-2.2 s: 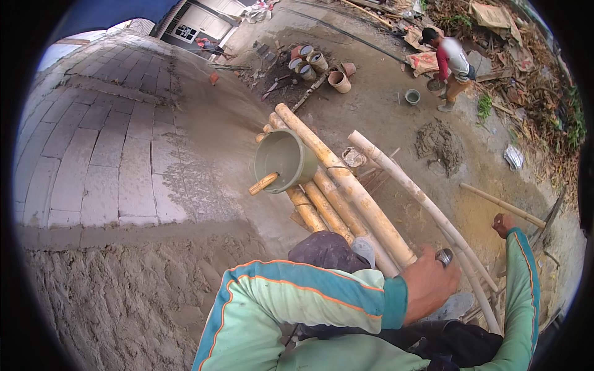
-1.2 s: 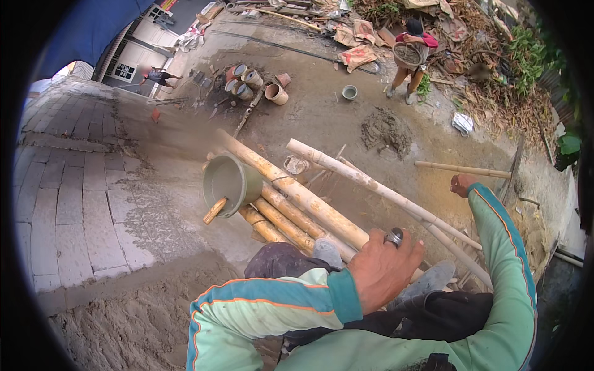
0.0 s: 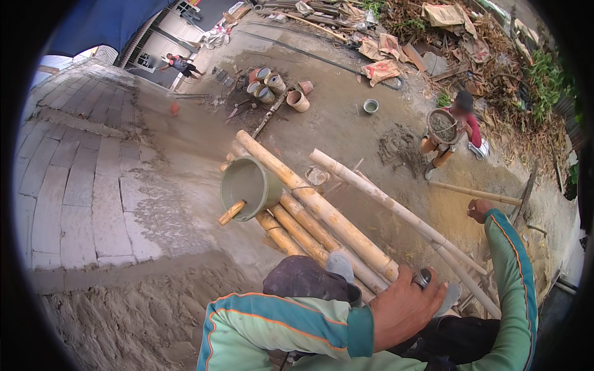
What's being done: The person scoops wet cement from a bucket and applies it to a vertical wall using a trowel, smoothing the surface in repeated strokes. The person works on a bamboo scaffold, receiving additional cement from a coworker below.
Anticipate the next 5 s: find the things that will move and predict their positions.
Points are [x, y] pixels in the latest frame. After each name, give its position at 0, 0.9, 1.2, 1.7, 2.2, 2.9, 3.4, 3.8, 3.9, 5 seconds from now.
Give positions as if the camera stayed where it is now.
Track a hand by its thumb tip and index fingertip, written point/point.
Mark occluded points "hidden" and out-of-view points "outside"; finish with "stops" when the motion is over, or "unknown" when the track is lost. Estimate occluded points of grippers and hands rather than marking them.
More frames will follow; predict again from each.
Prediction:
pinkish cement bucket with yellow handle: [443, 126] [443, 126] [460, 188] [410, 213] [92, 179] [266, 247] [291, 245] stops
left hand: [420, 307]/[441, 282] [396, 321]/[418, 299] [388, 322]/[407, 298] [398, 352]/[407, 334] outside/[411, 354] outside outside outside outside unknown
right hand: [469, 214]/[472, 210] [463, 212]/[462, 222] [472, 207]/[465, 209] [478, 207]/[473, 217] [380, 257]/[386, 290] [317, 265]/[328, 252] [511, 312]/[509, 310] [536, 324]/[533, 323] [545, 304]/[541, 303] [386, 290]/[395, 277]

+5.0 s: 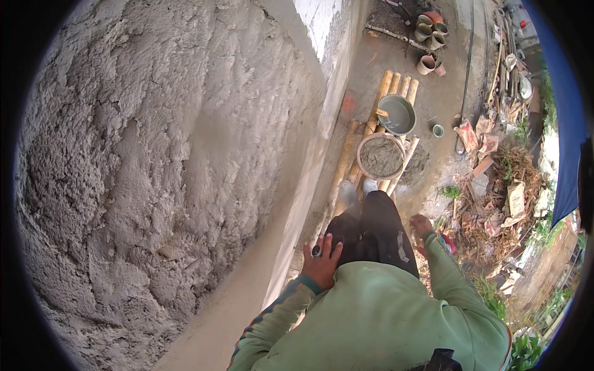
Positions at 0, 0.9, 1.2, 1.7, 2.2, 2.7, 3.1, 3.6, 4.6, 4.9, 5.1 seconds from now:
green plastic water bucket: [395, 114] [395, 114] [395, 114] [400, 112] [409, 100] [400, 109] stops
steel trowel with wooden handle: [383, 113] [383, 113] [383, 113] [383, 113] [383, 113] [383, 113] [383, 113] [390, 107] [416, 158] [386, 157] [413, 153]
left hand: [333, 276]/[339, 245] [329, 255]/[313, 244] [352, 215]/[341, 203] [357, 178]/[350, 164] [343, 170]/[336, 156] [357, 160]/[355, 156] [367, 165]/[366, 160] [370, 164]/[369, 158] [357, 152]/[350, 147] [370, 166]/[361, 145] [365, 161]/[355, 146]
right hand: [410, 219]/[410, 218] [406, 163]/[410, 160] [413, 143]/[418, 143] [419, 126]/[420, 126] [430, 109]/[430, 107] [414, 138]/[408, 147] [415, 121]/[408, 130] [391, 105]/[391, 99] [413, 165]/[410, 164] [390, 175]/[395, 171] [413, 166]/[419, 167]

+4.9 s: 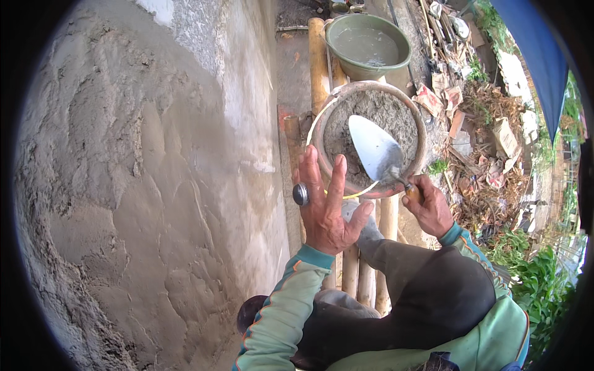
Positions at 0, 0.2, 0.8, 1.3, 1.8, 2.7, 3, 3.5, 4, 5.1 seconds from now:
steel trowel with wooden handle: [384, 160] [435, 124] [394, 115] [373, 150] [289, 66] [278, 70] [327, 55] [421, 126] [412, 128] [461, 149]
left hand: [363, 199]/[315, 156] [341, 190]/[303, 165] [303, 177]/[309, 162] [332, 193]/[354, 194] [303, 194]/[339, 204] [332, 188]/[338, 209] [335, 190]/[350, 204] [397, 164]/[394, 135] [399, 171]/[398, 138] [374, 172]/[369, 146]
right hand: [409, 195]/[412, 180] [448, 152]/[454, 150] [403, 155]/[408, 152] [370, 203]/[379, 201] [307, 98]/[314, 91] [299, 99]/[313, 84] [329, 75]/[348, 70] [409, 161]/[415, 158] [412, 176]/[412, 158] [436, 161]/[436, 157]

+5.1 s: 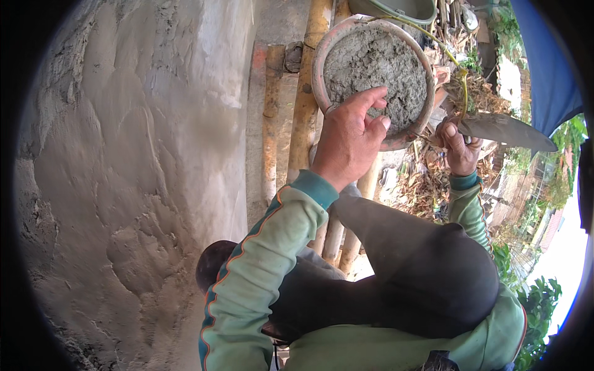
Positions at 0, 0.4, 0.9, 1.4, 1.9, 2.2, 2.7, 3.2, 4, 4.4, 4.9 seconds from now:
steel trowel with wooden handle: [487, 129] [484, 83] [460, 82] [386, 113] [326, 76] [293, 51] [227, 64] [175, 97] [202, 119] [161, 113] [180, 94]
left hand: [383, 121]/[382, 90] [356, 108]/[344, 76] [336, 112]/[304, 90] [288, 91]/[303, 93] [237, 140]/[237, 125] [230, 305]/[205, 289] [248, 334]/[212, 316] [258, 343]/[220, 330] [249, 332]/[214, 314] [253, 335]/[217, 319] [255, 337]/[219, 324]
right hand: [447, 130]/[447, 125] [453, 100]/[449, 102] [460, 124]/[457, 122] [391, 133]/[395, 143] [348, 116]/[330, 118] [268, 75]/[265, 72] [217, 78]/[219, 83] [181, 113]/[182, 125] [202, 125]/[205, 139] [174, 128]/[181, 139] [186, 111]/[189, 123]

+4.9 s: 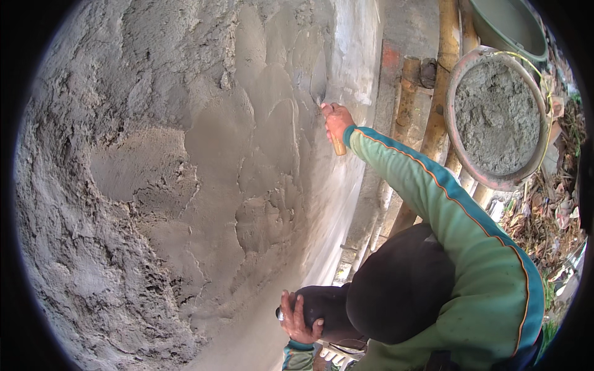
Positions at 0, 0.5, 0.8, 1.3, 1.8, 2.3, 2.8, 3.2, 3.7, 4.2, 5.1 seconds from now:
steel trowel with wooden handle: [318, 89] [305, 113] [324, 94] [428, 93] [496, 138] [493, 88] [369, 52] [364, 69] [328, 58] [331, 102] [325, 90]
left hand: [323, 317]/[300, 295] [323, 311]/[300, 288] [323, 312]/[299, 290] [322, 295]/[302, 267] [322, 290]/[306, 263] [322, 287]/[307, 261] [315, 305]/[297, 283] [317, 308]/[297, 286] [317, 313]/[297, 294] [315, 303]/[295, 281] [317, 309]/[296, 288]
right hand: [323, 106]/[324, 117] [314, 128]/[319, 141] [324, 113]/[329, 124] [449, 152]/[450, 154] [507, 160]/[507, 174] [493, 137]/[485, 131] [341, 58]/[347, 52] [353, 73]/[355, 77] [334, 69]/[332, 78] [332, 114]/[328, 122] [328, 107]/[330, 113]

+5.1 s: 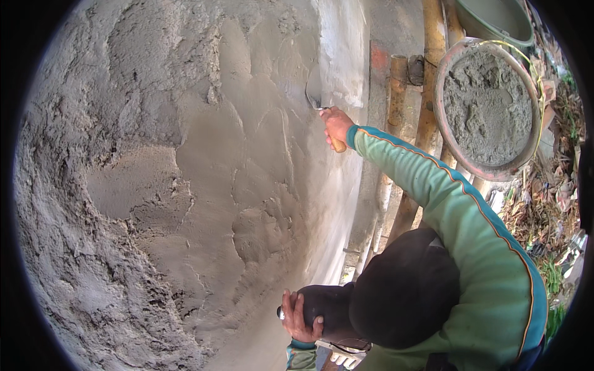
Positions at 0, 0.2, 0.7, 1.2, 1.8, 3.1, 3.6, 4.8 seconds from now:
steel trowel with wooden handle: [315, 96] [319, 124] [303, 95] [326, 93] [327, 81] [332, 56] [339, 78] [321, 109]
left hand: [321, 315]/[299, 295] [320, 310]/[299, 290] [321, 309]/[299, 289] [320, 308]/[299, 288] [319, 305]/[298, 284] [320, 309]/[298, 290] [322, 314]/[299, 295] [320, 305]/[299, 283]
right hand: [318, 112]/[321, 118] [322, 132]/[322, 141] [314, 121]/[316, 128] [330, 109]/[331, 117] [332, 96]/[332, 106] [334, 73]/[336, 80] [338, 83]/[340, 83] [327, 122]/[329, 130]

